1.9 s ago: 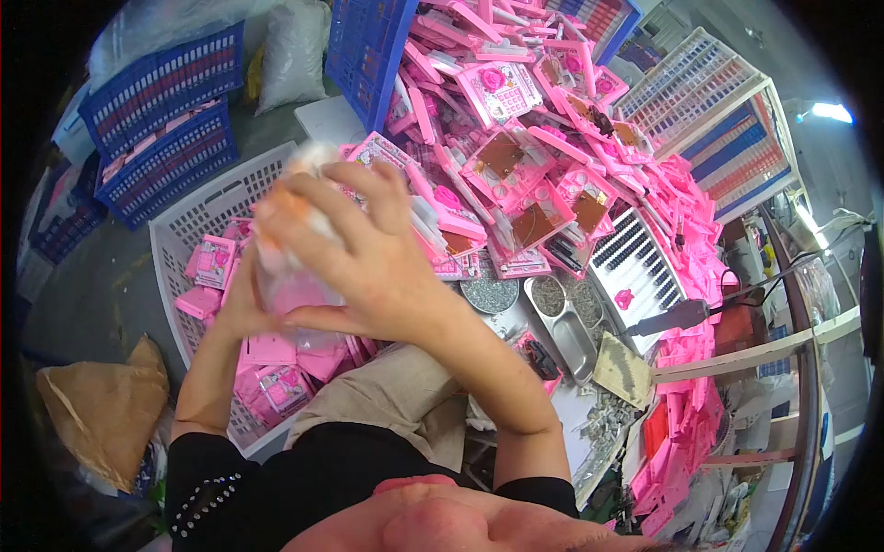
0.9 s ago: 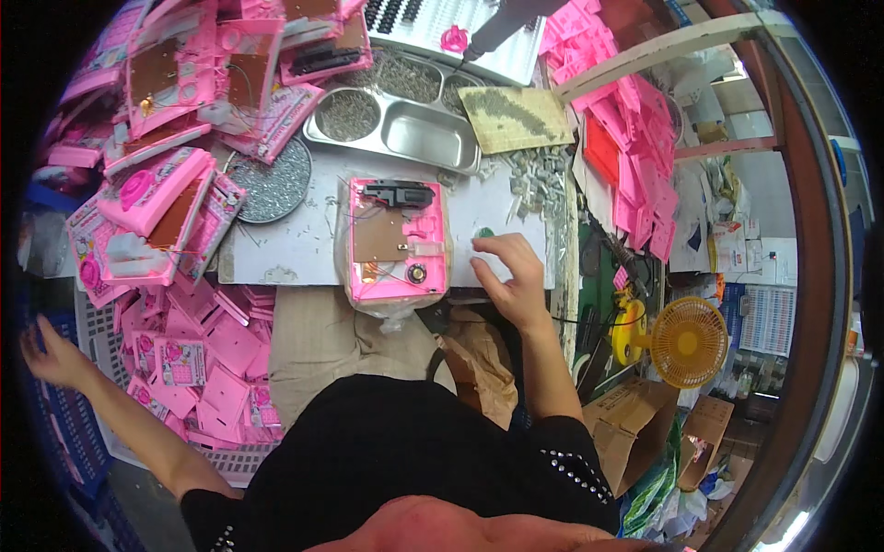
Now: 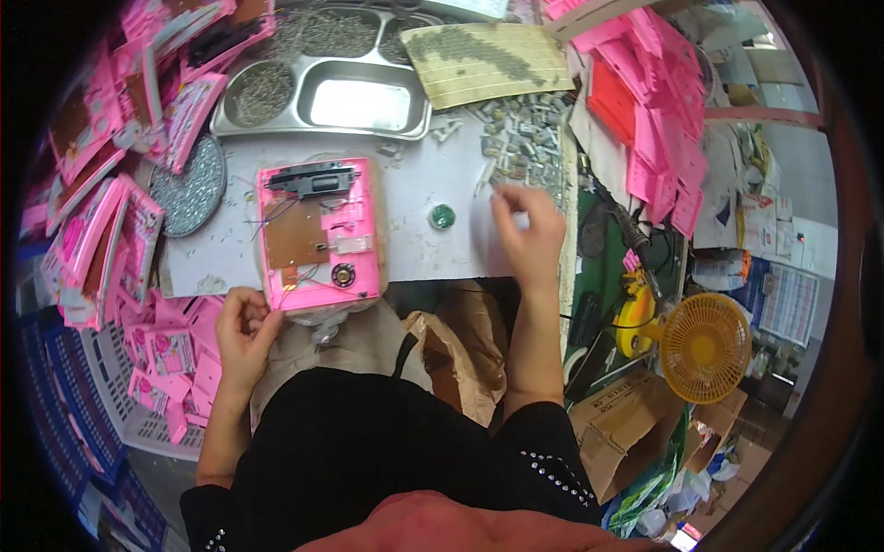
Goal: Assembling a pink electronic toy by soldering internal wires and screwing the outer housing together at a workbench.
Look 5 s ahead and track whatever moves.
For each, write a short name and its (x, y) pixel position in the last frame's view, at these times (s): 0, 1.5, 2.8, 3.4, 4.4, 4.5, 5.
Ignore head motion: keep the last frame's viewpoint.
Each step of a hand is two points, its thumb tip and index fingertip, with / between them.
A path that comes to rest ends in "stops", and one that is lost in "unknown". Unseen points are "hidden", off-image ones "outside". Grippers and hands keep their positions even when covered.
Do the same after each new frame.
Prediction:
small silver motor: hidden (491, 219) (475, 217) (357, 284) (345, 298) (346, 293) (411, 260)
left hand: (276, 311)/(262, 307) (450, 66)/(461, 59) (337, 301)/(342, 290) (343, 308)/(337, 283) (331, 307)/(321, 300) (328, 304)/(321, 296) (347, 213)/(338, 210)
right hand: (494, 202)/(496, 194) (485, 233)/(493, 203) (459, 245)/(466, 208) (362, 304)/(353, 261) (359, 312)/(351, 300) (362, 307)/(355, 292) (408, 269)/(420, 252)

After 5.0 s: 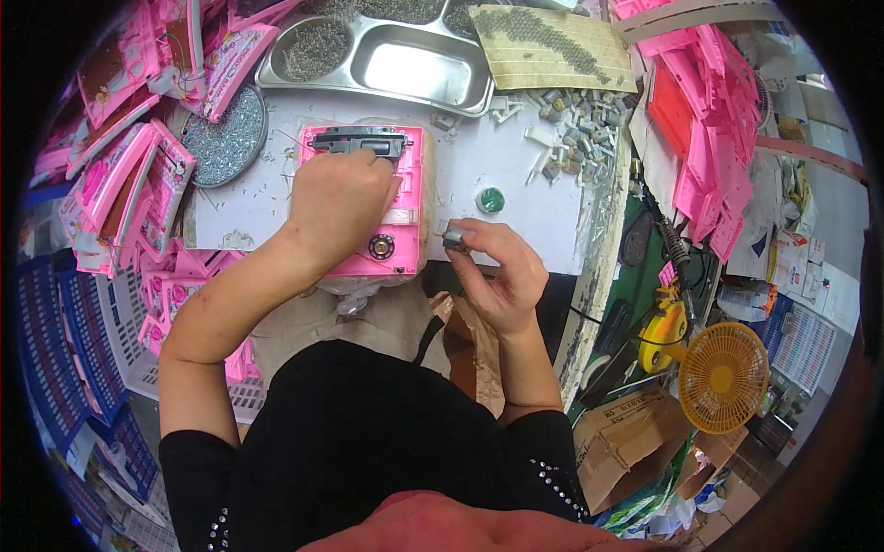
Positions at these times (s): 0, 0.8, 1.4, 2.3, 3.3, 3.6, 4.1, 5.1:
small silver motor: (454, 240) (454, 230) (453, 225) (431, 175) (406, 183) hidden hidden hidden
left hand: (390, 182)/(381, 178) (369, 188)/(365, 186) (362, 196)/(370, 185) (354, 215)/(364, 194) (319, 188)/(312, 165) (320, 199)/(315, 187) (311, 199)/(307, 185) (307, 188)/(288, 165)
right hand: (448, 250)/(466, 233) (452, 241)/(464, 227) (452, 237)/(465, 222) (428, 196)/(439, 168) (421, 195)/(423, 173) (371, 189)/(363, 166) (372, 184)/(365, 172) (380, 179)/(374, 165)

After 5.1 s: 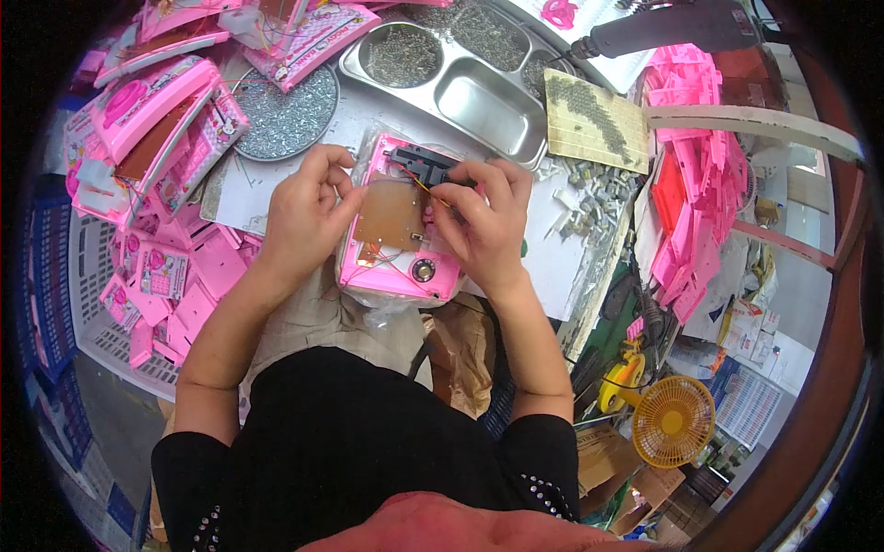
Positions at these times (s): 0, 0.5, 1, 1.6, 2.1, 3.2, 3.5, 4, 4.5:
black soldering iron: (638, 309) (638, 309) (638, 309) (638, 309) (638, 309) (644, 349) (636, 346) (494, 235) (489, 214)
left hand: (358, 192)/(347, 163) (408, 191)/(411, 181) (388, 201)/(393, 190) (371, 186)/(371, 160) (441, 212)/(449, 203) (436, 208)/(440, 199) (438, 210)/(437, 204) (439, 222)/(437, 215) (433, 216)/(432, 217)
right hand: (437, 206)/(442, 193) (436, 204)/(443, 198) (419, 204)/(413, 184) (444, 222)/(449, 214) (460, 229)/(466, 217) (651, 369)/(649, 373) (630, 387)/(640, 363) (473, 247)/(508, 207) (456, 224)/(498, 181)

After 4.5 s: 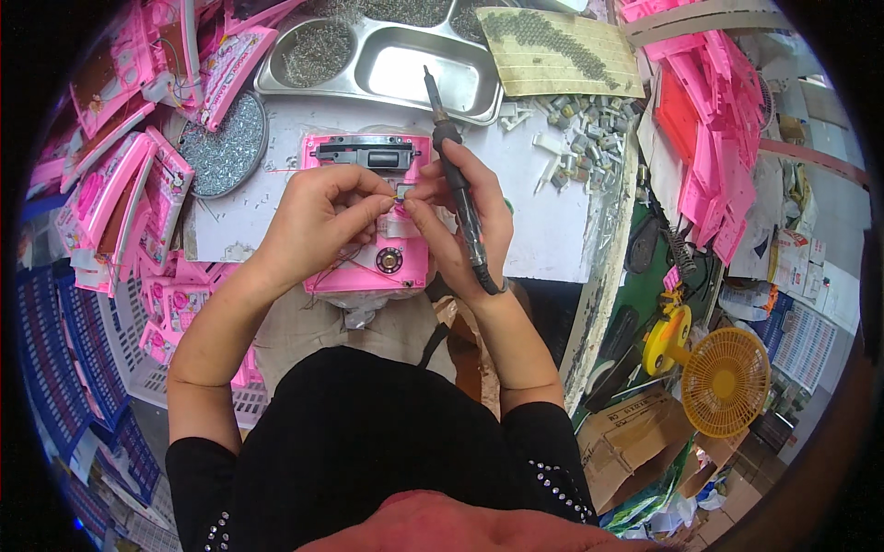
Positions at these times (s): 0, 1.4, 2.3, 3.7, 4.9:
black soldering iron: (457, 182) (495, 271) (504, 268) (491, 266) (496, 265)
left hand: (384, 202)/(385, 203) (393, 204)/(393, 192) (395, 201)/(397, 187) stops
right hand: (411, 203)/(439, 145) (459, 267)/(474, 247) (471, 266)/(487, 246) (457, 259)/(472, 242) (464, 256)/(477, 242)

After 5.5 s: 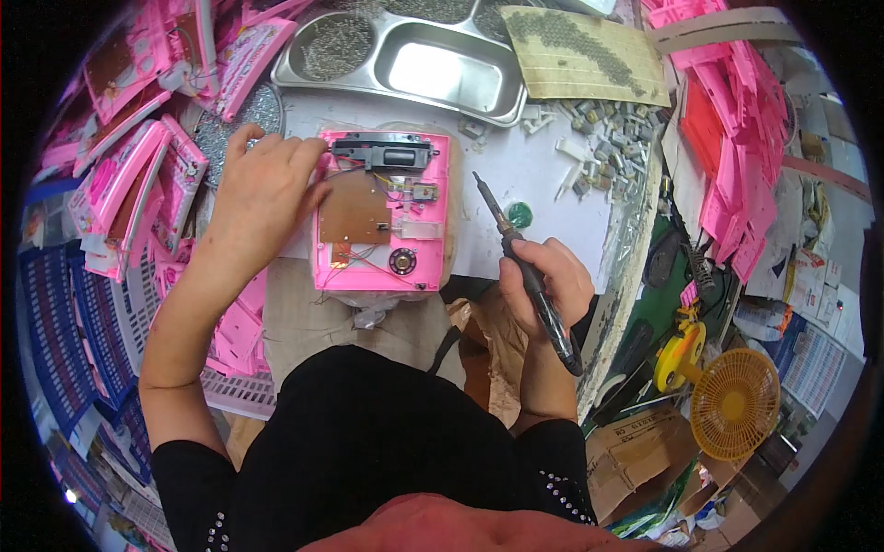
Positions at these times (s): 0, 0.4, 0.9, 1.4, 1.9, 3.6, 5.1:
black soldering iron: (528, 273) (516, 265) (449, 157) (444, 149) (437, 152) (477, 262) (475, 260)
left hand: (319, 193)/(322, 149) (332, 180)/(329, 168) (387, 168)/(377, 161) (381, 168)/(385, 161) (381, 173)/(383, 171) (375, 179)/(365, 171) (374, 177)/(363, 169)
right hand: (502, 257)/(518, 241) (489, 249)/(506, 230) (401, 175)/(430, 106) (399, 165)/(420, 100) (400, 172)/(416, 107) (454, 253)/(461, 231) (450, 244)/(453, 223)

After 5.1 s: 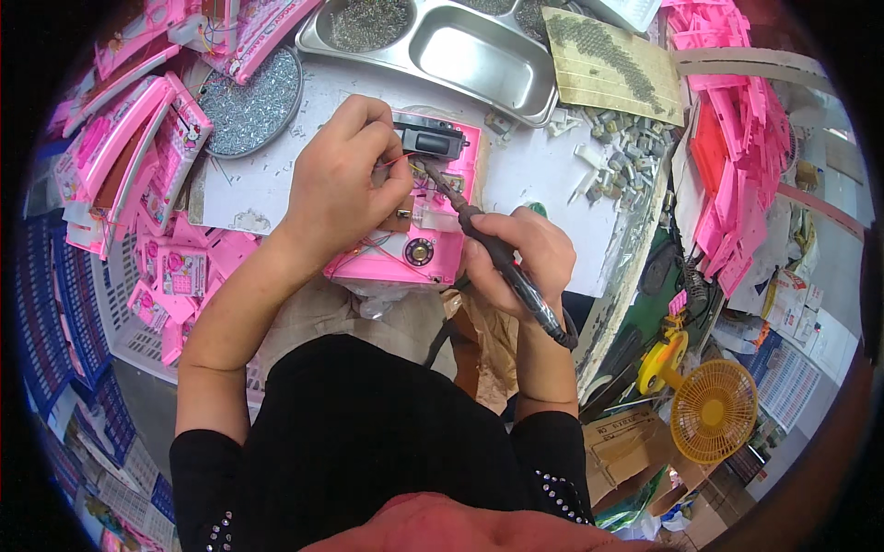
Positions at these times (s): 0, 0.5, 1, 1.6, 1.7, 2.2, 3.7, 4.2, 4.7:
black soldering iron: (499, 258) (528, 276) (548, 278) (549, 277) (549, 279) (517, 314) (527, 315) (516, 315) (513, 315)
left hand: (397, 161)/(388, 151) (398, 161)/(388, 154) (428, 218)/(435, 206) (422, 206)/(425, 196) (422, 210)/(426, 199) (415, 230)/(413, 220) (411, 235)/(410, 224) (409, 238)/(414, 227) (410, 239)/(418, 225)
right hand: (472, 239)/(481, 218) (505, 263)/(525, 244) (530, 268)/(551, 253) (531, 268)/(549, 248) (531, 271)/(550, 252) (495, 307)/(504, 292) (508, 314)/(519, 295) (493, 311)/(504, 292) (490, 311)/(500, 291)

